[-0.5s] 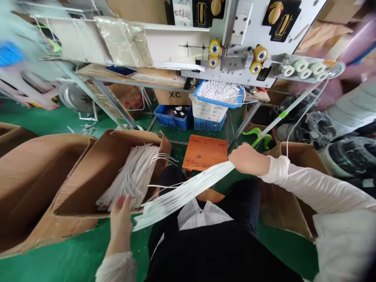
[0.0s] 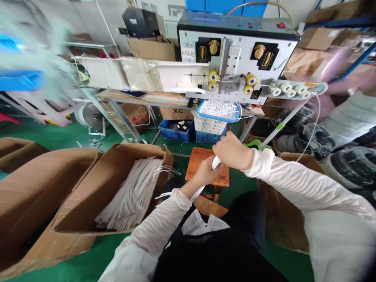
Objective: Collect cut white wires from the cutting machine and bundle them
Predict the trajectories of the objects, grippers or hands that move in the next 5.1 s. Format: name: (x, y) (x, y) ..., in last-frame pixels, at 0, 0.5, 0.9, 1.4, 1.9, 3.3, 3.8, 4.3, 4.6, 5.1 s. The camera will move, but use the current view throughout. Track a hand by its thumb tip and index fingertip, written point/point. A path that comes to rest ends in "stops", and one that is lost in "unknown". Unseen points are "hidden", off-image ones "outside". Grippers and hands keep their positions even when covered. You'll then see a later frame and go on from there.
bundle of white wires: (203, 184) (193, 154) (212, 118) (220, 119) (189, 128) (162, 196) (195, 212) (206, 190) (203, 189) (182, 180)
left hand: (222, 165)/(221, 165) (209, 111)/(205, 114) (220, 56)/(224, 66) (222, 64)/(226, 76) (189, 101)/(187, 107) (90, 197)/(102, 203) (226, 187)/(224, 177) (223, 172)/(222, 175) (217, 175)/(218, 176) (184, 210)/(184, 206)
right hand: (221, 151)/(219, 153) (181, 165)/(183, 154) (195, 162)/(196, 161) (214, 156)/(213, 158) (216, 160)/(216, 162) (228, 173)/(228, 175) (226, 174)/(228, 178) (220, 169)/(208, 150) (200, 161)/(194, 167) (187, 135)/(182, 144)

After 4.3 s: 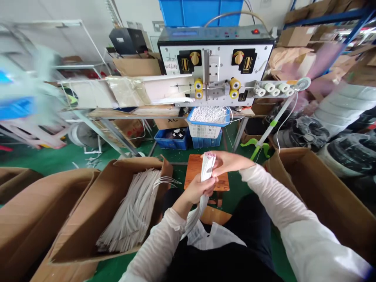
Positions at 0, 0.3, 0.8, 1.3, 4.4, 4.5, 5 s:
bundle of white wires: (201, 200) (198, 200) (174, 194) (195, 185) (205, 199) (204, 202) (204, 194)
left hand: (217, 179)/(217, 181) (211, 183)/(213, 183) (181, 223)/(183, 218) unknown
right hand: (212, 176)/(200, 158) (190, 172)/(187, 177) (169, 150)/(168, 158) (199, 147)/(200, 151) (204, 203)/(203, 206) (202, 202)/(201, 206) (201, 201)/(202, 203)

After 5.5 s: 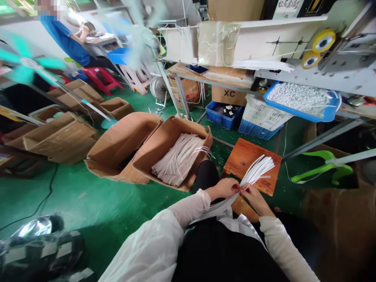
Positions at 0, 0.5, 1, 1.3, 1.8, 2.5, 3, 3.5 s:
bundle of white wires: (238, 190) (234, 188) (231, 197) (231, 198) (239, 190) (239, 190) (235, 192) (235, 188)
white tie wire: (242, 188) (253, 189) (256, 195) (255, 188) (236, 184) (242, 198) (241, 193) (235, 195)
left hand: (236, 190)/(239, 191) (238, 187)/(236, 191) (232, 181)/(229, 184) (228, 180)/(225, 183) (241, 189)/(243, 187) (240, 186)/(242, 187) (236, 184)/(235, 188) (229, 212)/(227, 208)
right hand: (240, 189)/(242, 193) (240, 190)/(241, 193) (244, 193)/(247, 198) (243, 188)/(244, 192) (242, 191)/(243, 192) (245, 187)/(242, 188) (246, 193)/(247, 195) (248, 163)/(249, 164)

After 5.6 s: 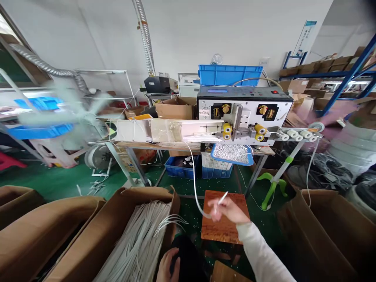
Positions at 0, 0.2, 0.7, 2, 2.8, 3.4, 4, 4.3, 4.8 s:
single white wire: (196, 192) (227, 252) (258, 252) (287, 272) (238, 226) hidden hidden hidden hidden
second bundle of white wires: (201, 139) (201, 139) (196, 140) (223, 203) (244, 277) outside outside outside outside
small bunch of white wires: (169, 220) (169, 220) (169, 220) (169, 220) (169, 220) (169, 220) (168, 226) (165, 225) (191, 256)
left hand: (176, 259)/(179, 252) (180, 225)/(179, 218) (202, 152)/(199, 141) (288, 239)/(279, 253) (236, 224)/(244, 247) (154, 272)/(160, 270) (142, 271)/(146, 263) (146, 259)/(153, 250) (147, 245)/(156, 234)
right hand: (213, 206)/(208, 205) (239, 227)/(234, 230) (262, 226)/(254, 234) (294, 236)/(275, 240) (233, 223)/(233, 228) (179, 230)/(177, 221) (172, 225)/(172, 221) (162, 227)/(162, 229) (201, 276)/outside

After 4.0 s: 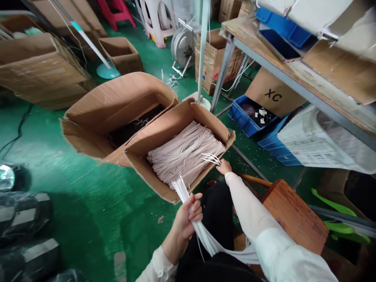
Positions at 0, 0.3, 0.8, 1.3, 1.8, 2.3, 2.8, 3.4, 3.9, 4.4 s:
second bundle of white wires: (209, 241) (217, 245) outside outside outside outside outside outside outside hidden
small bunch of white wires: (210, 158) (213, 163) (240, 240) outside outside outside outside outside hidden hidden
left hand: (193, 194)/(200, 196) (199, 188)/(207, 189) (234, 234)/(235, 210) outside outside outside outside unknown
right hand: (218, 167)/(219, 163) (217, 170)/(216, 172) outside outside outside outside unknown

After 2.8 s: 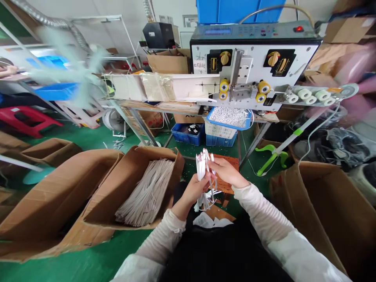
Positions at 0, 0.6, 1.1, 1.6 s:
second bundle of white wires: (204, 188) (205, 177) (216, 122) (206, 120)
small bunch of white wires: (211, 168) (204, 147) hidden hidden
left hand: (211, 173)/(216, 180) (209, 158)/(210, 167) (220, 78)/(227, 96) (216, 91)/(212, 99)
right hand: (206, 160)/(209, 173) (201, 148)/(199, 152) (202, 170)/(204, 171) unknown

